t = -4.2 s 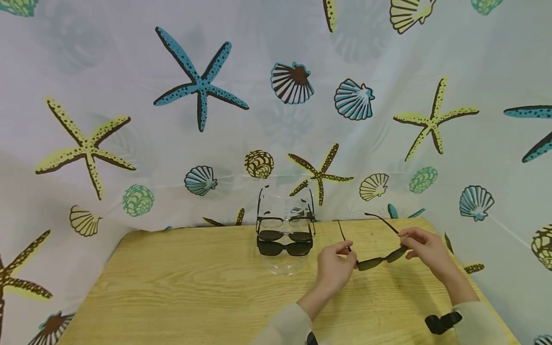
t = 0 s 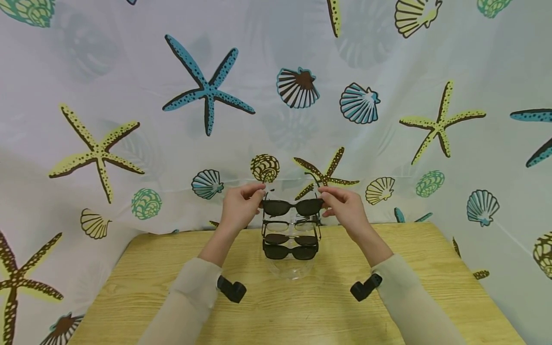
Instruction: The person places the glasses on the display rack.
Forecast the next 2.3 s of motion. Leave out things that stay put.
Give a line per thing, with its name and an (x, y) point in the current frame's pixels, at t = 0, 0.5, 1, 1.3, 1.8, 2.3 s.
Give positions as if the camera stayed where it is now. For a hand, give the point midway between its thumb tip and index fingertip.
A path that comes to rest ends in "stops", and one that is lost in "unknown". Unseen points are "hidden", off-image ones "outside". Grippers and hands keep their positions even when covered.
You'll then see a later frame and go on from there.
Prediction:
left hand: (252, 186) (253, 187) (252, 186) (250, 185) (233, 199) (231, 220)
right hand: (302, 189) (302, 189) (302, 189) (305, 187) (319, 198) (317, 213)

